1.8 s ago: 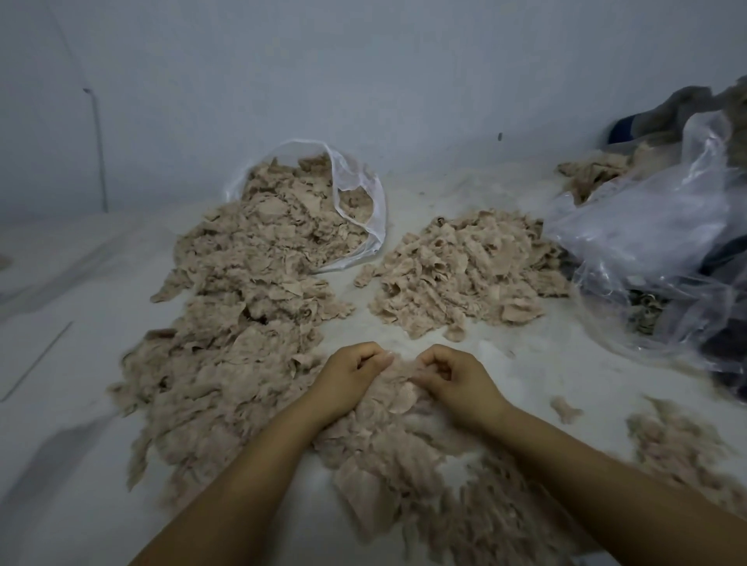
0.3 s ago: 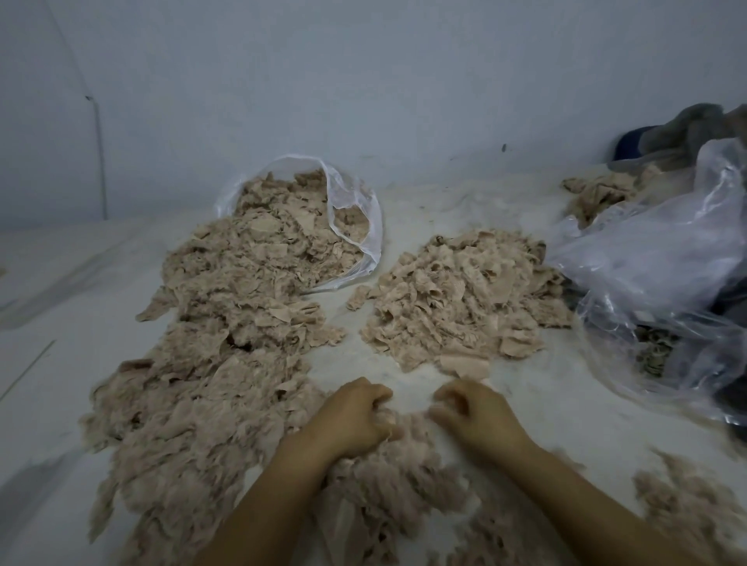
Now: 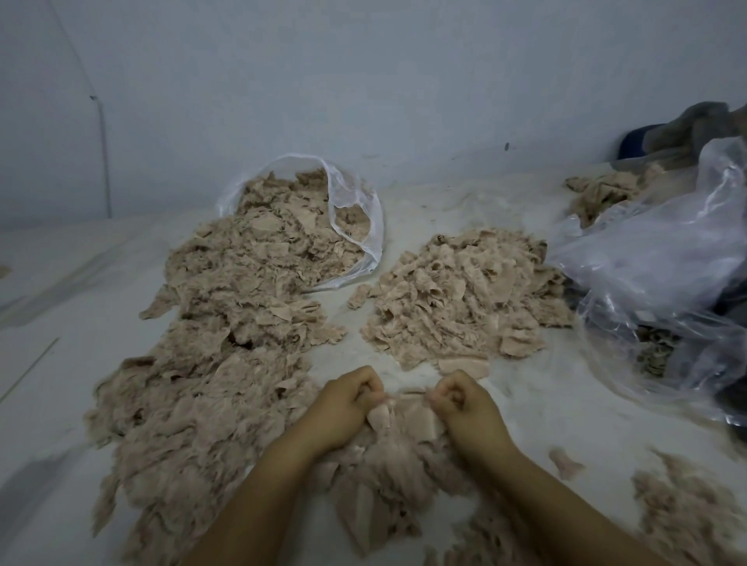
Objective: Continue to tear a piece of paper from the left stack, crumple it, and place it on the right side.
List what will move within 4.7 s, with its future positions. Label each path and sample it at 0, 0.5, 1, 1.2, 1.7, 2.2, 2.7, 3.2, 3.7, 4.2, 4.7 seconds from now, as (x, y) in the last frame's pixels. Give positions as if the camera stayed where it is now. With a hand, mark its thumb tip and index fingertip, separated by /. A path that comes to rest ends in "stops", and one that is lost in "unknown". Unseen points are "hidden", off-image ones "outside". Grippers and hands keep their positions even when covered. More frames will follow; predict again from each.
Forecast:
clump of beige paper scraps: (385, 467) (370, 472) (369, 480) (383, 485) (385, 484) (381, 490) (375, 482) (377, 492) stops
rounded beige paper scrap: (418, 418) (396, 401) (435, 399) (431, 389) (416, 401) (409, 355) (416, 369) stops
ragged beige paper scrap: hidden hidden hidden hidden hidden hidden hidden (447, 426) (417, 402) (427, 383) (416, 369)
left hand: (383, 392)/(381, 402) (388, 380)/(374, 401) (414, 392)/(409, 409) (428, 407)/(420, 420) (421, 374)/(420, 385) (396, 327)/(395, 334) (412, 429)/(399, 434) (433, 412)/(427, 401) (412, 389)/(419, 399) (430, 379)/(417, 402) (414, 371)/(416, 382)
right hand: (424, 390)/(436, 402) (452, 373)/(455, 393) (437, 367)/(442, 388) (436, 361)/(435, 375) (423, 366)/(421, 387) (447, 413)/(452, 408) (442, 404)/(453, 416) (452, 400)/(454, 416) (443, 431)/(449, 408) (434, 363)/(429, 389) (433, 385)/(429, 397)

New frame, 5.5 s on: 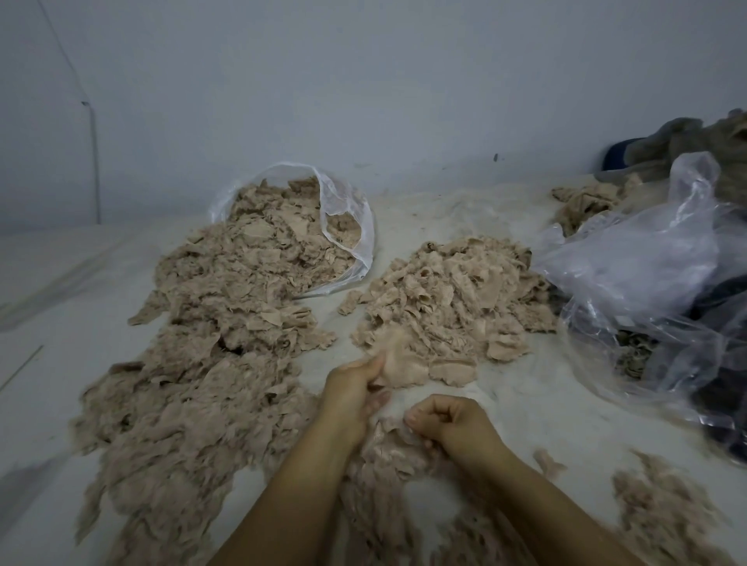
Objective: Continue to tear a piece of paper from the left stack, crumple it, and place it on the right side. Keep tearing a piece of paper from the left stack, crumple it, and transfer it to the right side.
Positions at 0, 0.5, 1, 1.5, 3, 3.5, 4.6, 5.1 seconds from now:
clump of beige paper scraps: (381, 490) (367, 496) (385, 474) (386, 481) (381, 488) (364, 493) (385, 488) (364, 490)
ragged beige paper scrap: (391, 350) (405, 378) stops
flat beige paper scrap: hidden hidden (428, 438) (429, 417) (429, 441) (409, 442) (392, 346) hidden
left hand: (387, 357)/(394, 360) (416, 407)/(408, 396) (378, 387)/(367, 417) (418, 429)/(415, 396) (421, 390)/(412, 416) (375, 365)/(364, 407) (383, 333)/(391, 339) (405, 414)/(406, 429)
right hand: (402, 417)/(407, 431) (395, 434)/(401, 438) (425, 387)/(431, 405) (425, 379)/(420, 389) (439, 395)/(450, 416) (462, 393)/(468, 413) (454, 403)/(452, 435) (474, 378)/(468, 412)

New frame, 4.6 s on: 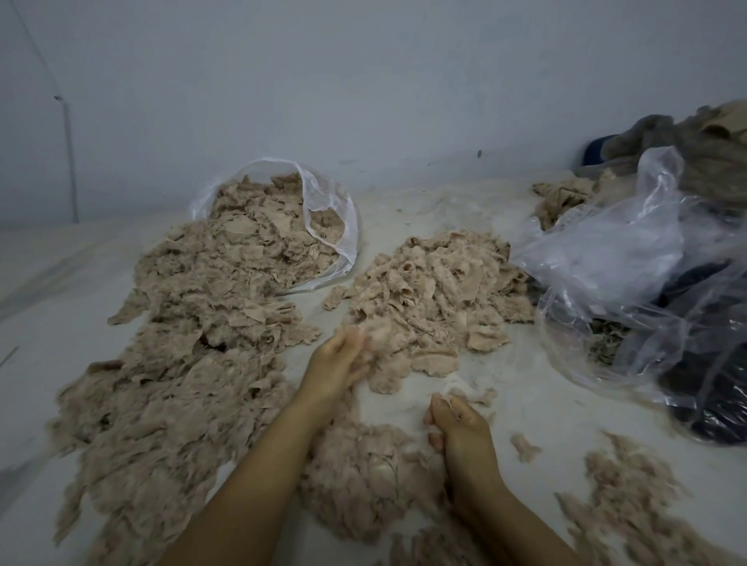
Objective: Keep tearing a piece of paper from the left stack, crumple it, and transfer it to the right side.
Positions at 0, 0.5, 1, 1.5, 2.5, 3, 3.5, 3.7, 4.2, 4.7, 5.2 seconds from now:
clump of beige paper scraps: (368, 476) (346, 478) (332, 487) (338, 491) (338, 491) (338, 491) (338, 491) (330, 481) (332, 476) (327, 454) (333, 446)
small beige paper scrap: hidden (390, 423) (426, 406) (420, 393) (404, 399) (416, 403) (432, 366) stops
crumpled beige paper scrap: hidden hidden hidden hidden hidden hidden hidden hidden (366, 399) (365, 382) (376, 373)
left hand: (364, 326)/(373, 331) (387, 404)/(388, 418) (371, 382)/(374, 403) (412, 418)/(405, 390) (409, 394)/(404, 395) (408, 398)/(406, 413) (364, 395)/(364, 374) (343, 454)/(355, 417) (341, 391)/(331, 401) (334, 366)/(334, 385) (357, 370)/(358, 386)
right hand: (434, 392)/(432, 422) (453, 367)/(447, 400) (432, 377)/(447, 399) (423, 374)/(433, 402) (408, 381)/(412, 387) (447, 367)/(444, 382) (435, 461)/(437, 468) (421, 457)/(448, 465) (356, 407)/(372, 418) (359, 381)/(358, 387) (372, 374)/(364, 368)

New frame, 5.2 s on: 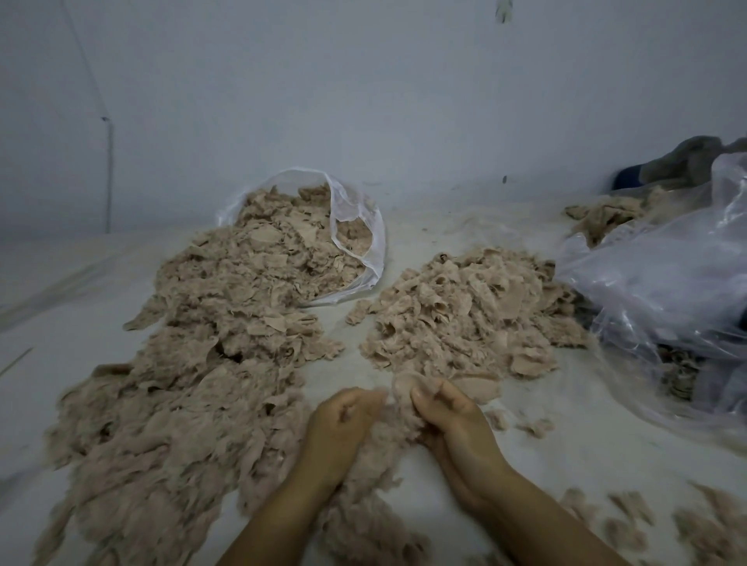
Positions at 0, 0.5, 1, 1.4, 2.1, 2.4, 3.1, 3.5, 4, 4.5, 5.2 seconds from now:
clump of beige paper scraps: (371, 478) (360, 511) (352, 517) (349, 518) (371, 497) (370, 491) (368, 495) (375, 517) (378, 522) (371, 514) (370, 515)
crumpled beige paper scrap: (411, 393) (413, 417) (413, 403) (447, 387) hidden hidden hidden hidden hidden hidden hidden
left hand: (390, 388)/(390, 408) (396, 435)/(394, 409) (384, 404)/(380, 432) (359, 388)/(361, 414) (402, 418)/(392, 423) (376, 408)/(362, 409) (359, 377)/(375, 401) (377, 396)/(386, 419) (374, 390)/(368, 422) (383, 391)/(378, 426) (416, 426)/(397, 445)
right hand: (407, 394)/(396, 387) (415, 394)/(421, 401) (420, 402)/(433, 386) (447, 380)/(459, 362) (408, 396)/(398, 415) (425, 389)/(413, 414) (411, 401)/(399, 404) (388, 411)/(385, 423) (387, 414)/(400, 431) (402, 403)/(407, 410) (413, 405)/(425, 397)

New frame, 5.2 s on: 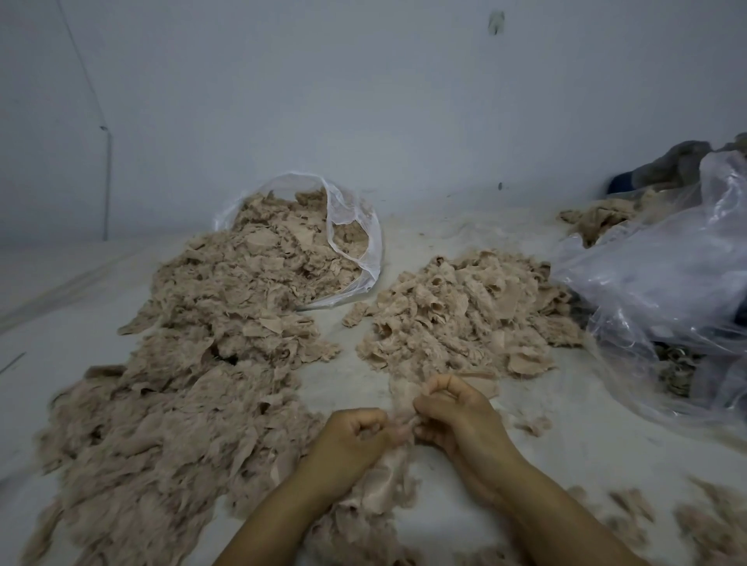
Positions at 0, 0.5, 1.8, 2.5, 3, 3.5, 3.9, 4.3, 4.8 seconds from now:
clump of beige paper scraps: (364, 508) (355, 508) (358, 515) (360, 525) (360, 520) (354, 518) (357, 501) (352, 500) (352, 510)
thin beige paper scrap: (404, 429) (403, 432) (395, 425) (405, 432) (405, 428) (413, 414) (462, 332) hidden hidden
left hand: (413, 424)/(394, 444) (390, 434)/(394, 419) (361, 394)/(362, 422) (423, 458)/(413, 429) (385, 397)/(384, 433) (390, 395)/(389, 436) (373, 386)/(374, 411) (376, 402)/(382, 391) (389, 413)/(393, 416)
right hand: (410, 404)/(421, 396) (395, 411)/(402, 413) (398, 391)/(410, 426) (406, 384)/(412, 412) (400, 388)/(417, 410) (429, 367)/(434, 397) (441, 328)/(457, 317) (388, 429)/(404, 431) (398, 423)/(411, 437)

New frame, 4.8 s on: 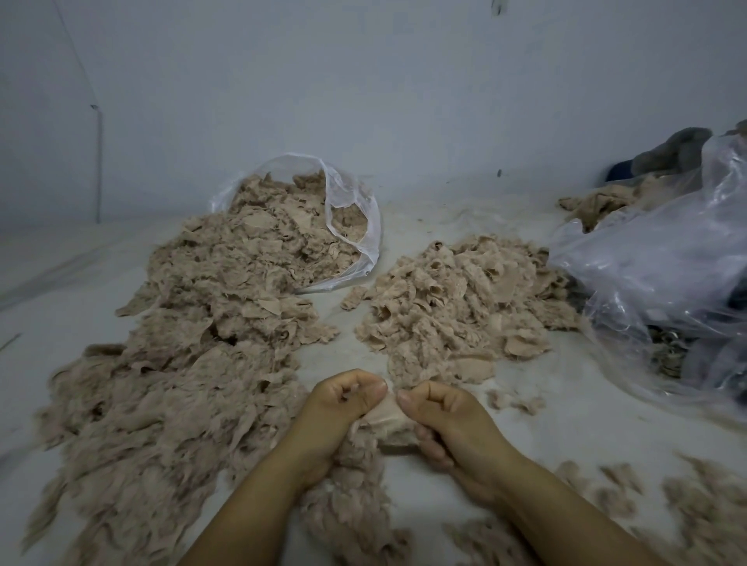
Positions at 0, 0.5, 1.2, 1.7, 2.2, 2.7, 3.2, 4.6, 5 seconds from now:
clump of beige paper scraps: (353, 481) (352, 478) (378, 455) (386, 456) (385, 459) (383, 458) (389, 463) (375, 463) (367, 442)
left hand: (389, 389)/(392, 392) (384, 386)/(379, 398) (392, 370)/(417, 403) (391, 375)/(391, 407) (399, 384)/(410, 389) (401, 391)/(397, 405) (400, 380)/(387, 403) (392, 389)/(406, 395) (364, 366)/(373, 367)
right hand: (398, 398)/(410, 412) (408, 387)/(415, 393) (397, 395)/(411, 412) (394, 407)/(405, 407) (392, 405)/(399, 417) (409, 390)/(419, 399) (417, 378)/(427, 392) (420, 384)/(419, 381) (389, 404)/(397, 380)

